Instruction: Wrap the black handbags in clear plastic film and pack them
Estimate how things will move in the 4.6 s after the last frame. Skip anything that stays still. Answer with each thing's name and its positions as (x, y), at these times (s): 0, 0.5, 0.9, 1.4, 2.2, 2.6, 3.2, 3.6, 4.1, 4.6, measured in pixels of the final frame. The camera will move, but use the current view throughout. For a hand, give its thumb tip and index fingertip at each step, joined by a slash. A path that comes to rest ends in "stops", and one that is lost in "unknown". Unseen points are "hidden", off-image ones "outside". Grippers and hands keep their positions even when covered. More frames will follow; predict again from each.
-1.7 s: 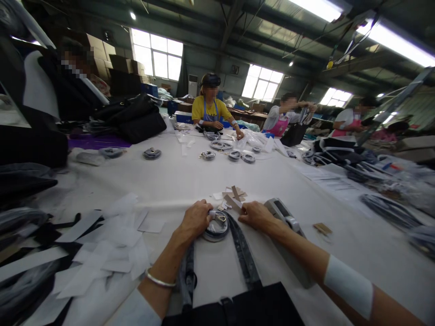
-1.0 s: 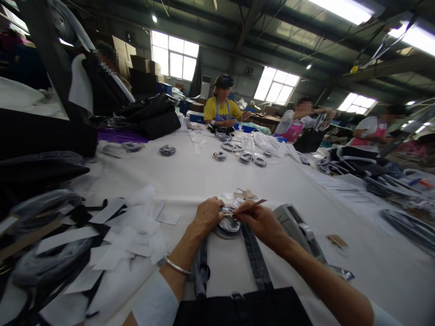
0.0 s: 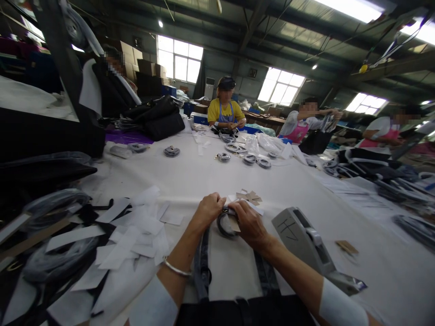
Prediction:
small white and brown paper strip: (232, 217) (233, 229) (227, 206) (231, 207) (233, 214) (231, 214) (226, 212) (230, 210) stops
left hand: (225, 199)/(224, 207) (231, 204)/(229, 213) (230, 205)/(225, 212) (231, 202)/(229, 208) (233, 213)/(229, 212) (230, 209)/(226, 208) (226, 210)/(225, 209) (231, 209)/(225, 207) stops
right hand: (235, 213)/(228, 210) (232, 216)/(224, 217) (230, 216)/(224, 214) (229, 209)/(235, 206) (232, 210)/(235, 210) (232, 207)/(227, 207) (229, 222)/(225, 208) (253, 222)/(248, 209) (354, 269)/(343, 272) (376, 290)/(369, 293)

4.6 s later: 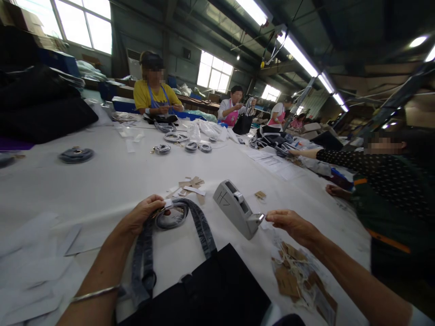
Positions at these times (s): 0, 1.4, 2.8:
black handbag: (207, 295) (207, 295) (203, 313)
left hand: (168, 204)/(163, 204) (169, 206)/(162, 205) (162, 214)/(168, 205)
right hand: (266, 218)/(265, 222) (166, 208)/(179, 205) (172, 209)/(167, 198)

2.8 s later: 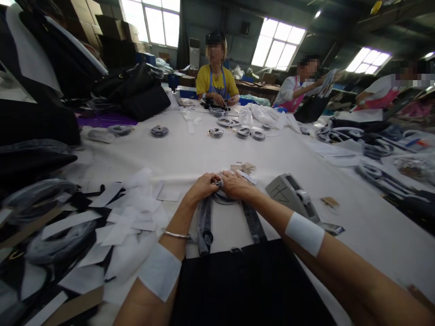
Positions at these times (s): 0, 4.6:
black handbag: (245, 285) (393, 263)
coiled strap in plastic: (223, 193) (360, 183)
left hand: (218, 188)/(222, 182) (386, 289)/(385, 286)
right hand: (225, 186)/(221, 176) outside

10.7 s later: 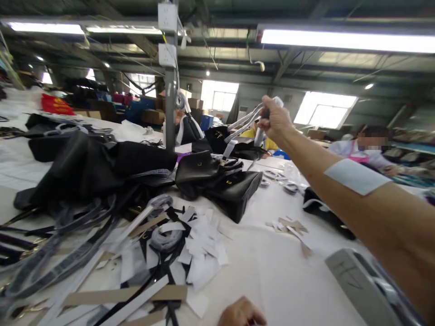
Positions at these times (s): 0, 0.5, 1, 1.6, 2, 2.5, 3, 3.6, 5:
black handbag with gold clasp: (224, 142) hidden hidden outside outside outside outside hidden outside

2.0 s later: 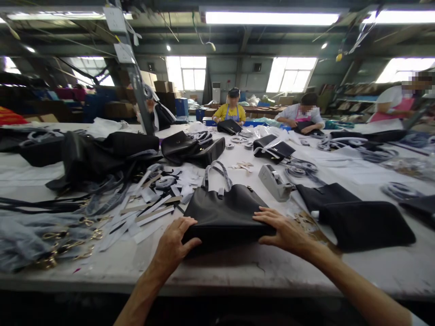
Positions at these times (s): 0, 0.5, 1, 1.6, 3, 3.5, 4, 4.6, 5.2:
black handbag with gold clasp: (226, 217) (223, 210) (227, 209) (252, 223) (229, 235) (233, 234) (240, 242) (242, 261) (242, 263)
left hand: (199, 238)/(198, 224) (192, 215)/(182, 212) (194, 224)/(192, 215) (269, 240)/(274, 233) (220, 192)/(223, 194) (223, 159)/(224, 161) (234, 222)/(235, 226) (240, 240)/(247, 243) (229, 235)/(236, 232)
right hand: (261, 241)/(252, 219) (260, 220)/(261, 204) (264, 224)/(262, 201) (239, 315)/(226, 301) (233, 222)/(237, 225) (222, 221)/(222, 223) (238, 221)/(240, 230) (240, 230)/(243, 232) (243, 240)/(244, 234)

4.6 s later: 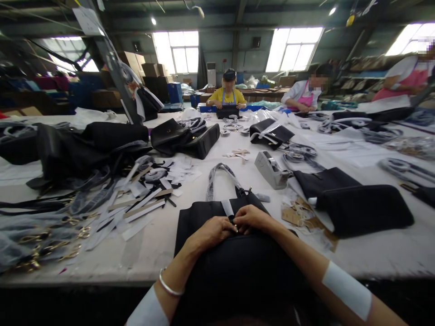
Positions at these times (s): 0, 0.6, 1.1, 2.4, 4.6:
black handbag with gold clasp: (235, 254) (235, 255) (235, 255) (240, 260) (238, 218)
left hand: (232, 233)/(240, 236) (221, 227)/(229, 224) (232, 233)/(230, 221) (231, 244)/(242, 241) (214, 186)/(216, 197)
right hand: (233, 222)/(236, 223) (237, 231)/(238, 225) (239, 229)/(239, 222) (246, 287)/(243, 258) (270, 244)/(269, 226)

